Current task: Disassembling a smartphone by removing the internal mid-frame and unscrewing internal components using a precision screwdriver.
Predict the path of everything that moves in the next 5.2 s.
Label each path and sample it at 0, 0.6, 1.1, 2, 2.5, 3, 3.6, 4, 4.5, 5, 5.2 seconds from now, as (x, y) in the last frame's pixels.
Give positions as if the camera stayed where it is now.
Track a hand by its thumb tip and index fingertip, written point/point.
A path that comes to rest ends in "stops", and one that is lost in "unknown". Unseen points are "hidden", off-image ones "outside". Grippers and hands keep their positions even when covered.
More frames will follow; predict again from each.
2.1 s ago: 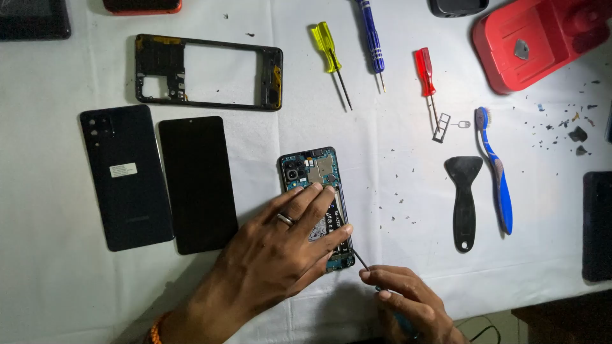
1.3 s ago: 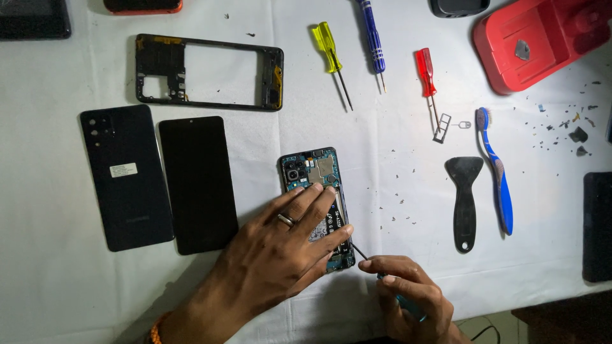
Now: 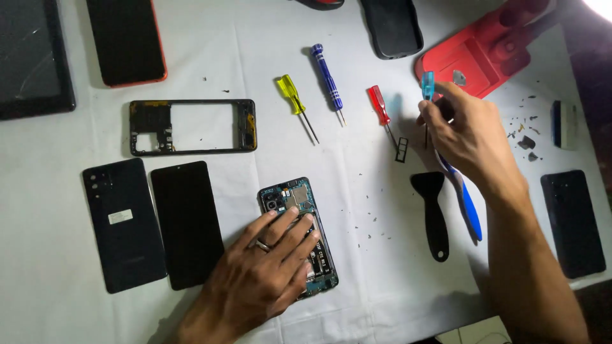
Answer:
light blue screwdriver: (427, 105) (401, 93) (401, 100) stops
black phone mid-frame: (193, 127) (193, 127) (193, 127) (193, 127) (193, 127) (199, 126) (238, 133) (257, 142) (300, 186) (313, 240) (309, 240)
left hand: (310, 262)/(319, 231) (307, 258)/(315, 239) (311, 269)/(317, 250) (284, 252)/(293, 191) (226, 162)/(223, 135) (222, 150)/(231, 148) (235, 154)/(247, 161) (248, 168)/(258, 177) (287, 214)/(286, 225) (275, 280)/(304, 279) (285, 237)/(288, 205)
right hand: (424, 105)/(424, 106) (394, 97)/(408, 79) (439, 121)/(443, 112) (422, 150)/(420, 140) (434, 132)/(432, 128) (434, 128)/(427, 133) (418, 136)/(413, 140) (401, 146)/(391, 152) (354, 200)/(338, 190) (340, 245)/(321, 203) (336, 251)/(317, 211)

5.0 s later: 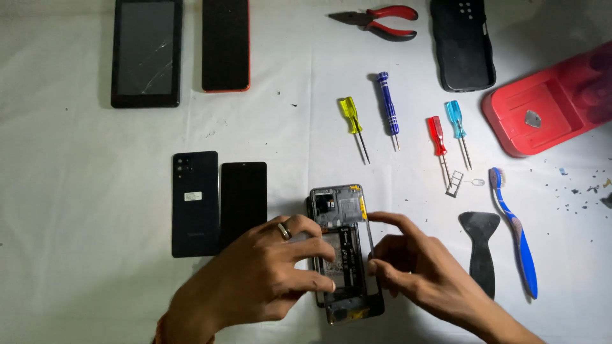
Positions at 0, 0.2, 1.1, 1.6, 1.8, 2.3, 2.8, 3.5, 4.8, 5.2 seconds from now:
black phone mid-frame: (346, 254) (342, 253) (337, 252) (338, 252) (337, 251) (337, 251) (336, 251) (333, 249) (342, 256) (344, 234)
opened smartphone body with battery: (338, 248) (338, 248) (338, 248) (338, 248) (338, 248) (338, 248) (338, 248) (338, 248) (341, 257) (343, 235)
left hand: (305, 282)/(331, 287) (321, 244)/(328, 215) (324, 236)/(321, 192) (315, 233)/(321, 189) (312, 231)/(323, 193) (317, 247)/(322, 193) (314, 246)/(322, 194) (314, 245)/(320, 193) (321, 281)/(333, 190) (303, 199)/(316, 206)
right hand: (372, 265)/(360, 221) (367, 270)/(355, 228) (360, 271)/(358, 214) (362, 270)/(358, 214) (361, 270)/(358, 216) (360, 285)/(357, 217) (362, 300)/(359, 225) (360, 231)/(341, 204) (355, 255)/(343, 245) (366, 238)/(355, 224)

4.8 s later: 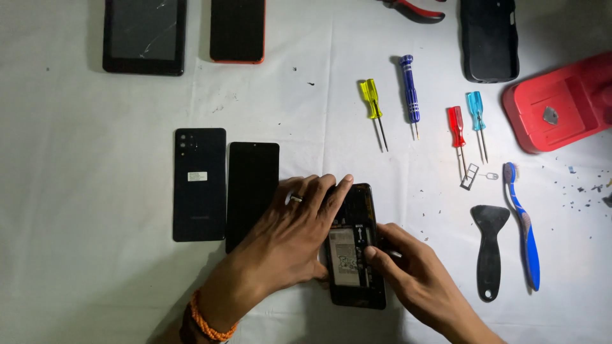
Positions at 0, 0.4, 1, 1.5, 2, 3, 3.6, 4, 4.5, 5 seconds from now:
black phone mid-frame: (353, 246) (359, 224) (356, 244) (373, 265) (371, 270) (380, 189) (394, 171) (383, 170) (355, 198) (332, 224)
opened smartphone body with battery: (352, 246) (358, 225) (354, 245) (371, 266) (370, 272) (379, 190) (393, 173) (382, 172) (354, 199) (331, 225)
left hand: (328, 269)/(350, 177) (326, 186)/(335, 193) (333, 187)/(326, 210) (356, 210)/(343, 232) (359, 212)/(347, 234) (356, 209)/(359, 196) (371, 233)/(366, 190) (363, 221)/(366, 208) (329, 187)/(338, 182) (318, 173)/(326, 184)
right hand: (368, 245)/(352, 234) (379, 228)/(365, 213) (373, 241)/(357, 236) (396, 219)/(372, 241) (402, 213)/(371, 229) (407, 217)/(373, 209) (413, 217)/(388, 191) (399, 224)/(381, 189) (390, 229)/(365, 217) (369, 249)/(349, 241)

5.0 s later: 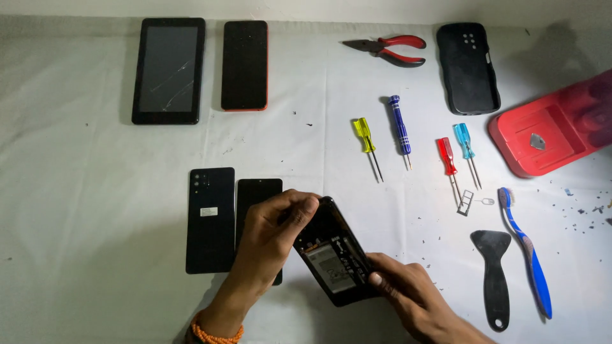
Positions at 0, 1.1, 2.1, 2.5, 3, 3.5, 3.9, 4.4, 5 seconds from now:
black phone mid-frame: (332, 251) (334, 222) (337, 226) (338, 227) (337, 240) (341, 244) (342, 249) (351, 260) (348, 232)
opened smartphone body with battery: (332, 252) (334, 222) (337, 226) (338, 227) (337, 241) (340, 245) (342, 250) (350, 261) (348, 233)
SIM card tray: (465, 203) (465, 203) (468, 200) (478, 202) (405, 208) (399, 211) (395, 214) hidden hidden
left hand: (316, 203)/(324, 213) (338, 222)/(325, 213) (342, 225)/(336, 202) (345, 225)/(336, 203) (351, 229)/(347, 207) (359, 235)/(352, 212) (363, 241)/(356, 213) (374, 248)/(369, 219) (326, 217)/(343, 219)
right hand: (370, 275)/(351, 268) (396, 251)/(385, 239) (462, 218)/(469, 191) (481, 208)/(487, 208) (400, 214)/(392, 192) (393, 212)/(396, 209) (401, 214)/(381, 191) (402, 225)/(377, 218) (383, 227)/(374, 217)

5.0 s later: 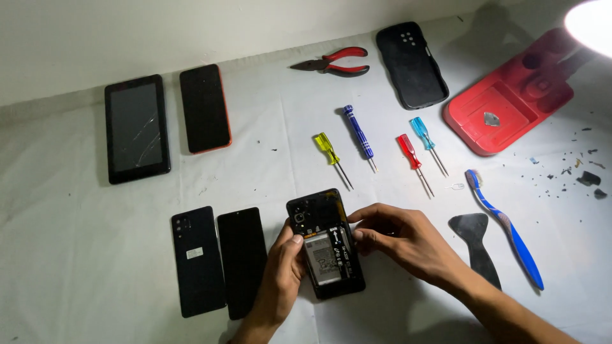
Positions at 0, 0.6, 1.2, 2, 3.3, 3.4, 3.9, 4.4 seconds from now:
black phone mid-frame: (326, 245) (327, 248) (327, 249) (327, 252) (331, 265) stops
opened smartphone body with battery: (326, 246) (327, 249) (327, 250) (327, 253) (331, 265) stops
yellow screwdriver: (334, 160) (334, 160) (334, 160) (334, 160) (334, 160) (334, 160) (418, 183) (452, 210)
left hand: (299, 235)/(317, 233) (300, 234)/(298, 192) (305, 235)/(299, 197) (298, 238)/(303, 199) (305, 234)/(299, 207) (304, 232)/(299, 207) (311, 238)/(304, 206) (312, 318)/(322, 220)
right hand: (355, 234)/(348, 225) (356, 232)/(348, 224) (354, 231)/(347, 226) (356, 234)/(348, 229) (357, 173)/(357, 167) (330, 156)/(341, 139) (421, 174)/(417, 169) (460, 206)/(453, 198)

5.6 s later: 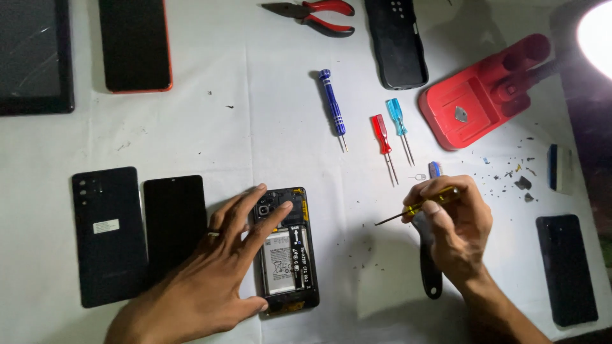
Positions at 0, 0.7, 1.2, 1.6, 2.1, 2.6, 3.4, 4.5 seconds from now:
yellow screwdriver: (417, 207) (394, 245) (395, 249) (398, 266) (399, 259) (373, 230) (336, 221) (328, 223)
left hand: (259, 303)/(288, 206) (342, 289)/(341, 271) (343, 282)/(337, 276) (340, 277)/(336, 277) (339, 276)/(339, 262) (275, 223)/(280, 189) (283, 229)/(292, 210) (281, 224)/(290, 210)
right hand: (429, 200)/(428, 197) (415, 233)/(407, 225) (419, 241)/(412, 232) (419, 269)/(420, 254) (418, 265)/(419, 247) (385, 232)/(397, 219) (347, 218)/(350, 206) (327, 226)/(336, 214)

